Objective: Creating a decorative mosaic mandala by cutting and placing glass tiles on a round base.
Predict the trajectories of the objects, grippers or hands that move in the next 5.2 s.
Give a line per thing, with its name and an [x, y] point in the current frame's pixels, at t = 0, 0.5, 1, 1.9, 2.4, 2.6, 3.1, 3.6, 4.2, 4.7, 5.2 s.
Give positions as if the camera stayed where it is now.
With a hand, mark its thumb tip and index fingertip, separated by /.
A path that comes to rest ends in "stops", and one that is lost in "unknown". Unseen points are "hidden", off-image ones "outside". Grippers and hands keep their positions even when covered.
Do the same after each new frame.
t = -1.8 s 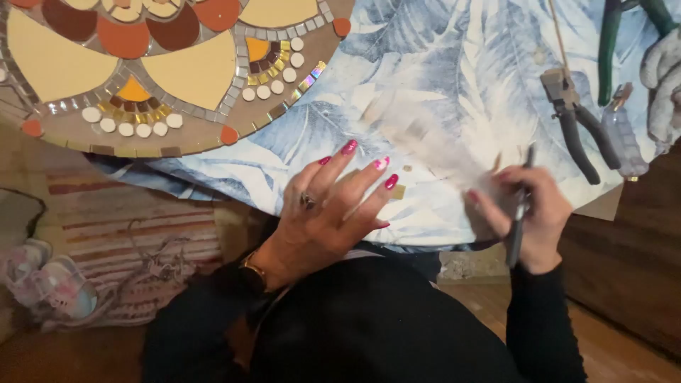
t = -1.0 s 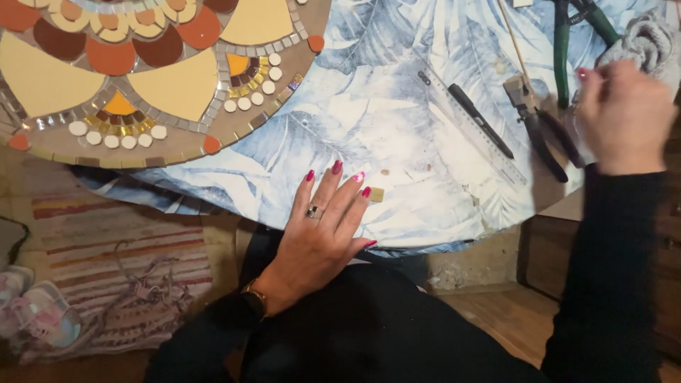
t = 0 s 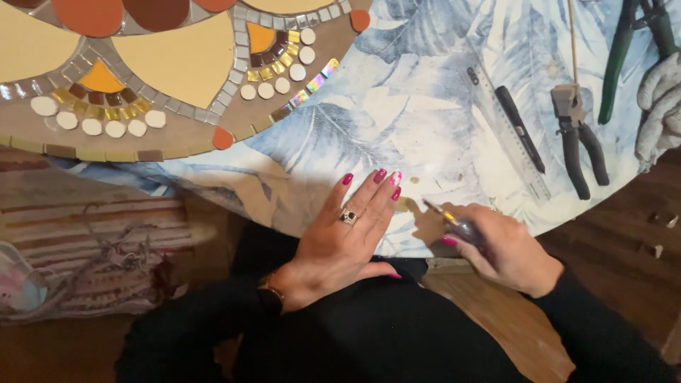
glass cutter with translucent handle: [464, 230] [449, 221] [449, 221] [447, 222] [445, 223] [442, 223] stops
left hand: [401, 273]/[394, 194] [394, 266]/[395, 188] [388, 264]/[396, 186] [386, 260]/[394, 188] [384, 260]/[393, 186] [383, 262]/[395, 188] [384, 260]/[394, 187] [393, 255]/[393, 189] [393, 252]/[397, 190] stops
right hand: [453, 244]/[449, 211] [447, 229]/[445, 208] [447, 229]/[446, 205] [444, 228]/[446, 203] [436, 229]/[443, 210] stops

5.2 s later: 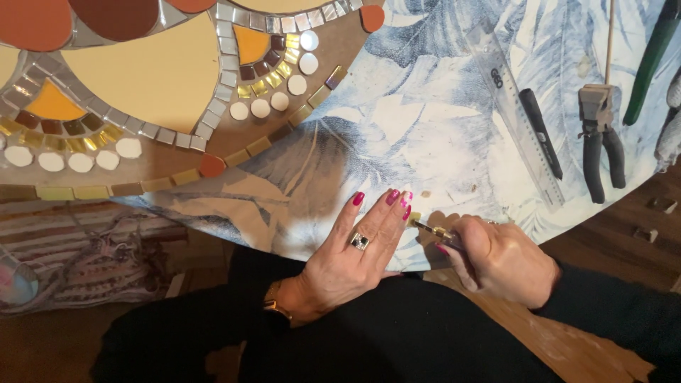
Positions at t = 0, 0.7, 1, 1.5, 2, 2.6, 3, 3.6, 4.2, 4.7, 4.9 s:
gray-handled glass pliers: [599, 137] [599, 137] [599, 137] [599, 137] [599, 137] [639, 126] [653, 109] [556, 193] [528, 220] [534, 223] [538, 219]
small gold glass tile: [414, 218] [416, 219] [417, 215] [437, 233] [437, 233] hidden hidden hidden [476, 220] [456, 190] [480, 199]
left hand: [403, 269]/[408, 209] [398, 261]/[409, 212] [407, 268]/[408, 204] [424, 287]/[417, 219] [441, 261]/[450, 209] [449, 257]/[444, 233] [452, 250]/[453, 204] [502, 249]/[491, 222] [581, 339]/[570, 322] [537, 341]/[507, 230] [560, 274]/[505, 257]
right hand: [442, 249]/[457, 239] [442, 249]/[453, 236] [437, 246]/[446, 224] [573, 250]/[598, 211] outside [631, 167]/[672, 149] [645, 155]/[669, 135] [601, 239]/[566, 241] [593, 265]/[555, 257] [595, 275]/[577, 269] [594, 269]/[576, 267]

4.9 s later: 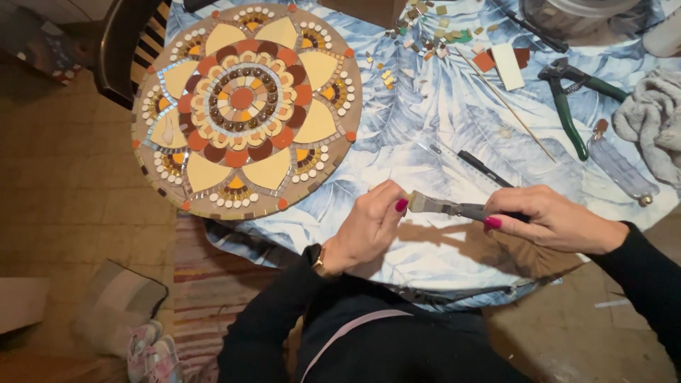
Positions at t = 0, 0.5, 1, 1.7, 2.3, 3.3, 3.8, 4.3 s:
gray-handled glass pliers: [468, 211] [469, 210] [468, 208] [469, 204] [477, 205] [482, 205] [483, 181] [493, 193]
small gold glass tile: [411, 200] [412, 199] [412, 198] hidden hidden hidden [388, 181] [404, 205]
left hand: [406, 200]/[403, 210] [408, 195]/[402, 209] [407, 194]/[399, 208] [404, 194]/[397, 216] [410, 201]/[402, 216] [410, 196]/[405, 209] [376, 181]/[369, 198] [389, 204]/[387, 222]
right hand: [491, 222]/[495, 230] [492, 222]/[490, 224] [490, 221]/[492, 225] [485, 233]/[480, 182] [497, 218]/[496, 220] [504, 232]/[531, 234] [496, 215]/[510, 204] [404, 198]/[397, 206]

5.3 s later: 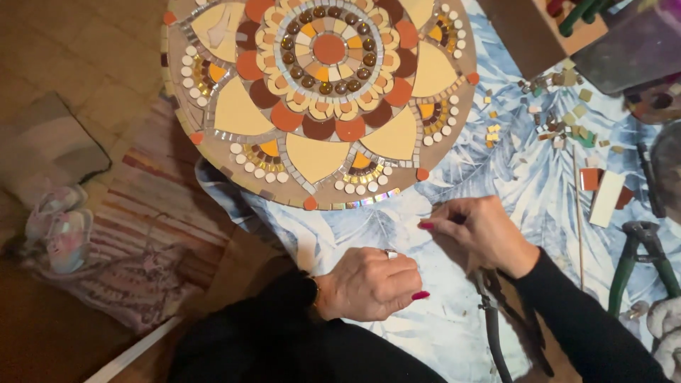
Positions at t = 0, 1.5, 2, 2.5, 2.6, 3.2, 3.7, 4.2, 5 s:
small gold glass tile: [425, 219] [391, 183] [391, 185] [392, 185] [391, 186] hidden hidden hidden hidden
left hand: [415, 288]/[403, 288] [402, 276]/[386, 275] [403, 277]/[388, 273] [403, 279]/[389, 275] [403, 279]/[388, 275] [401, 278]/[389, 277] [400, 280]/[390, 278] [396, 277]/[385, 281] [401, 286]/[395, 281]
right hand: [430, 228]/[434, 223] [396, 196]/[395, 176] [397, 189]/[397, 176] [396, 189]/[397, 177] [396, 190]/[397, 178] [366, 211]/[363, 196] [357, 210]/[356, 194] [356, 208]/[358, 197] [346, 211]/[354, 198]

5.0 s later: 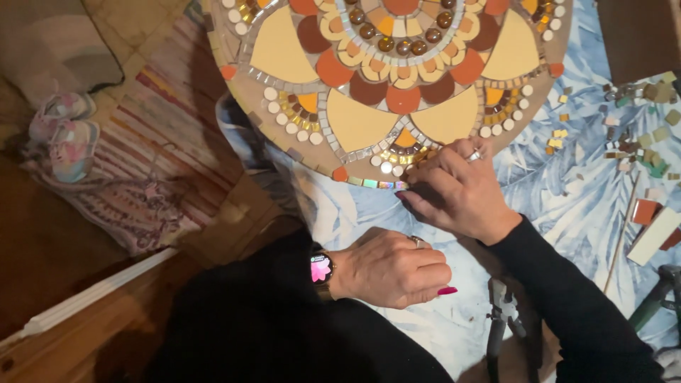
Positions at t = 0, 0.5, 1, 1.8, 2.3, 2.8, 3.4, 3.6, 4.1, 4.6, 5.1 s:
right hand: [399, 190]/[411, 178] [400, 188]/[411, 181] [399, 189]/[411, 181] [400, 190]/[412, 180] [414, 198]/[418, 177] [421, 192]/[429, 180] [422, 193]/[426, 180] [421, 193]/[426, 178] [419, 194]/[427, 179] [436, 192]/[443, 177] [435, 189]/[442, 178]

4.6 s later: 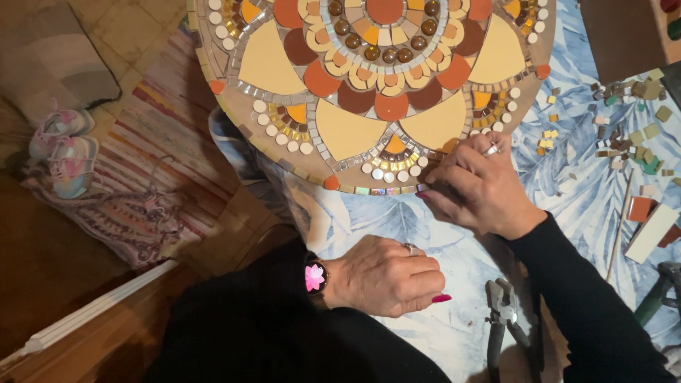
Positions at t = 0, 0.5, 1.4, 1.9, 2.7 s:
small gold glass tile: hidden hidden [440, 183] [440, 182] [448, 193]
left hand: [433, 289]/[420, 285] [433, 288]/[420, 285] [434, 291]/[423, 285] [433, 288]/[423, 284] [433, 267]/[424, 270]
right hand: [427, 195]/[433, 179] [426, 192]/[433, 181] [447, 188]/[448, 175] [446, 187]/[448, 177] [442, 288]/[451, 263]

